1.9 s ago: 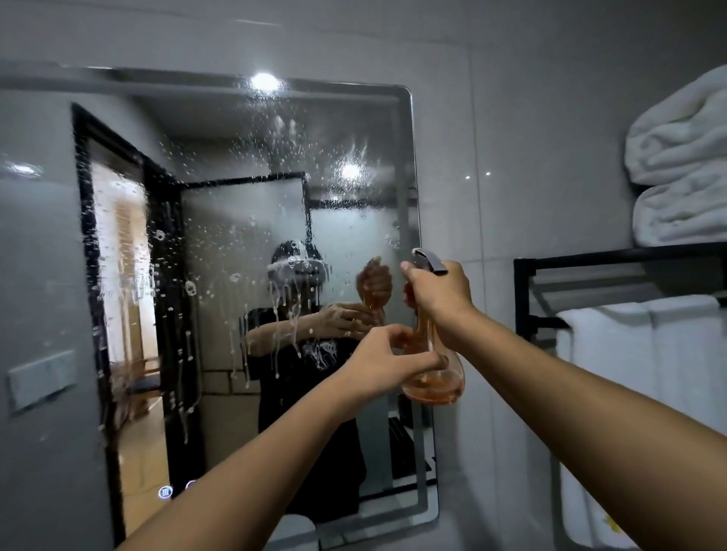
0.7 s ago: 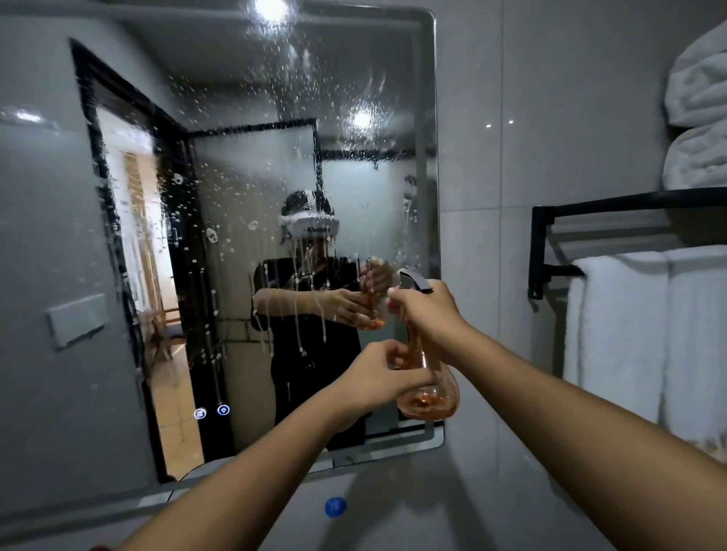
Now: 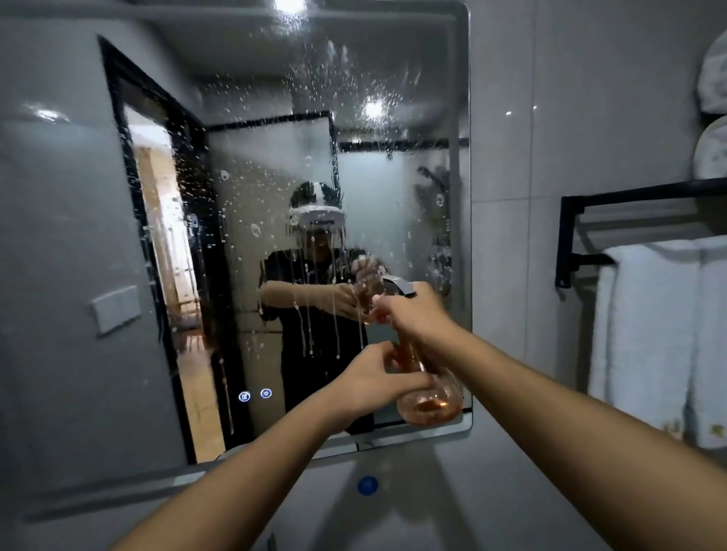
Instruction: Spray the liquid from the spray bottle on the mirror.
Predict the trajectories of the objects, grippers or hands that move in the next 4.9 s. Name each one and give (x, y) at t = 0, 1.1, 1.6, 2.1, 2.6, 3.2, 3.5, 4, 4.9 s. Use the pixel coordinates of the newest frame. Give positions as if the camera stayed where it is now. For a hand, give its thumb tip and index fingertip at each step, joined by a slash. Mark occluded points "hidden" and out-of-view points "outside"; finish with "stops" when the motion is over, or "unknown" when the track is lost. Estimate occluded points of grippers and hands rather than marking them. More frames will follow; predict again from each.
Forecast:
orange spray bottle: (420, 362) (312, 379) (268, 391) (212, 404) (199, 412) (127, 426) (110, 431) (54, 436) outside
left hand: (434, 380)/(422, 366) (321, 403)/(313, 386) (275, 420)/(277, 395) (215, 428)/(218, 407) (199, 438)/(204, 415) (125, 458)/(142, 427) (109, 460)/(122, 433) (48, 466)/(64, 442) outside
right hand: (372, 298)/(375, 306) (278, 314)/(277, 320) (237, 307)/(238, 326) (188, 320)/(188, 332) (163, 330)/(168, 349) (93, 333)/(102, 354) (72, 341)/(78, 358) (22, 349)/(28, 362) outside

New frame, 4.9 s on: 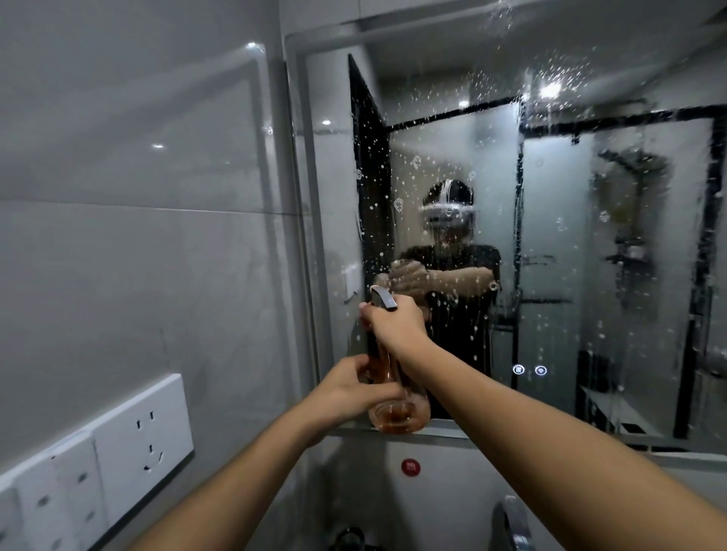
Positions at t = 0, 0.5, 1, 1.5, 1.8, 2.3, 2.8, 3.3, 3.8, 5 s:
orange spray bottle: (391, 368) (377, 375) (351, 391) (354, 420) (354, 447) (358, 464) (384, 467) (409, 473) (438, 479) (519, 482)
left hand: (405, 388)/(401, 375) (386, 398)/(381, 382) (361, 418)/(355, 398) (362, 451)/(359, 428) (364, 479)/(359, 456) (371, 498)/(364, 469) (390, 499)/(388, 471) (421, 506)/(415, 474) (455, 516)/(442, 483) (537, 517)/(521, 481)
right hand: (362, 302)/(363, 313) (349, 306)/(351, 321) (325, 318)/(329, 335) (332, 348)/(337, 361) (332, 375)/(337, 386) (342, 382)/(342, 403) (371, 384)/(371, 400) (394, 388)/(393, 406) (418, 390)/(420, 414) (487, 396)/(492, 418)

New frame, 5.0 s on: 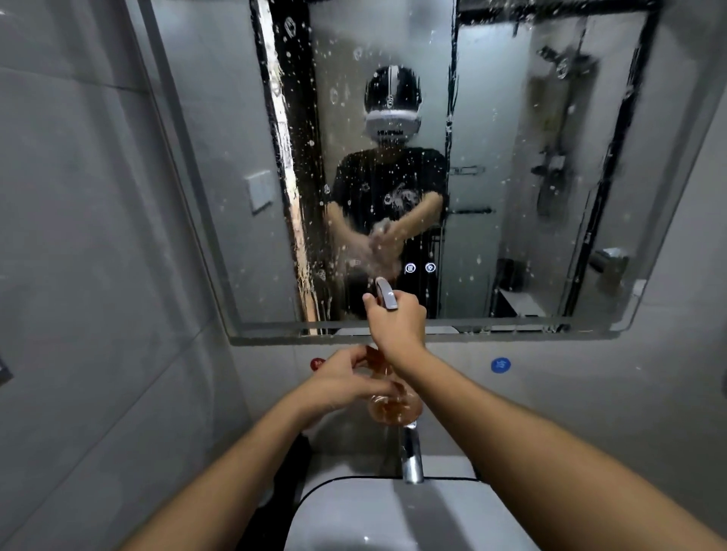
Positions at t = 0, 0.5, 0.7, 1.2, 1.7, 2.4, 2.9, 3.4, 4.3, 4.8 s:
orange spray bottle: (387, 364) (435, 358) (447, 360) (485, 361) (519, 365) (566, 368) (606, 371) (640, 378) (700, 394) (672, 419)
left hand: (397, 390)/(392, 363) (450, 383)/(439, 360) (460, 388)/(450, 359) (497, 386)/(484, 363) (532, 390)/(522, 365) (581, 395)/(566, 370) (612, 397)/(600, 373) (651, 403)/(630, 378) (712, 417)/(696, 390) (693, 442)/(662, 417)
right hand: (366, 292)/(369, 311) (413, 291)/(411, 301) (420, 289)/(427, 311) (467, 298)/(462, 302) (499, 293)/(512, 318) (546, 294)/(552, 317) (589, 300)/(590, 313) (623, 301)/(629, 316) (682, 315)/(678, 332) (645, 350)/(636, 359)

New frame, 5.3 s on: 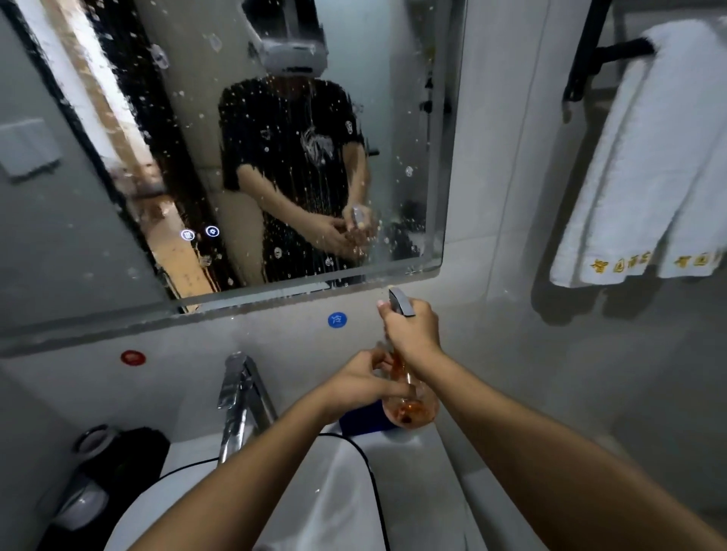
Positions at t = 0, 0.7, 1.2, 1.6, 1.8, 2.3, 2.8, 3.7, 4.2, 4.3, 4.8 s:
orange spray bottle: (406, 370) (331, 388) (291, 396) (254, 407) (241, 411) (192, 425) (156, 429) (62, 444) (2, 459) outside outside
left hand: (416, 393)/(404, 367) (338, 414)/(334, 388) (302, 417)/(297, 391) (266, 429)/(265, 395) (252, 433)/(252, 403) (204, 443)/(207, 415) (168, 448)/(176, 415) (73, 468)/(90, 438) (5, 487)/(43, 447) outside/(38, 449) outside/(0, 453)
right hand: (381, 299)/(380, 316) (307, 316)/(309, 333) (266, 331)/(264, 336) (232, 332)/(233, 350) (215, 337)/(216, 353) (162, 348)/(168, 362) (118, 361)/(119, 369) (31, 375)/(36, 384) outside outside outside

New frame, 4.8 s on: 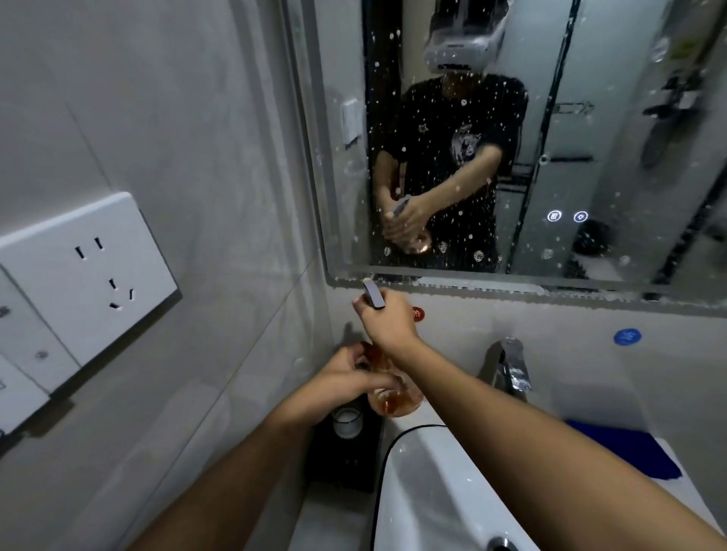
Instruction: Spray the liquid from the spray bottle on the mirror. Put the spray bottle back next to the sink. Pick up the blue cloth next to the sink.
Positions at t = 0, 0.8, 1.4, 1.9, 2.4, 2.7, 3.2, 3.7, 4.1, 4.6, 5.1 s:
orange spray bottle: (386, 361) (406, 366) (550, 386) outside outside outside outside outside stops
blue cloth: (627, 449) (627, 449) (627, 449) (627, 449) (627, 449) (627, 449) (627, 449) (627, 449) (627, 449) (627, 449) (633, 434)
left hand: (400, 387)/(390, 362) (423, 404)/(407, 369) (566, 463)/(546, 398) outside outside outside outside outside outside (636, 435)/(618, 422) (605, 436)/(574, 423)
right hand: (356, 296)/(359, 304) (374, 305)/(375, 309) (549, 330)/(524, 328) outside/(718, 380) outside outside outside outside outside (690, 449)/(685, 435) (650, 449)/(663, 442)

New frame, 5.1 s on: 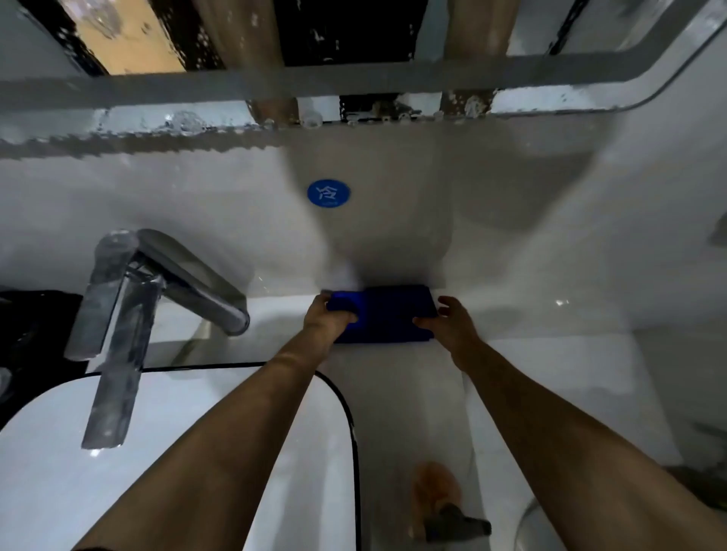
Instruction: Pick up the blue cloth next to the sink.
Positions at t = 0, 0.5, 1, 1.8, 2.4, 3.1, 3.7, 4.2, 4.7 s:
blue cloth: (382, 315) (382, 321) (349, 342) (181, 527) (153, 521) outside outside outside (170, 548)
left hand: (357, 318)/(335, 301) (358, 323)/(342, 320) (306, 342)/(294, 316) (129, 515)/(121, 494) (102, 525)/(105, 482) outside/(138, 544) (152, 527)/(147, 515) (173, 529)/(156, 508) (131, 524)/(134, 497)
right hand: (410, 320)/(437, 299) (403, 327)/(418, 322) (380, 348)/(397, 321) (227, 513)/(242, 472) (214, 508)/(213, 463) outside (221, 529)/(231, 512) (219, 530)/(264, 484) (210, 519)/(232, 472)

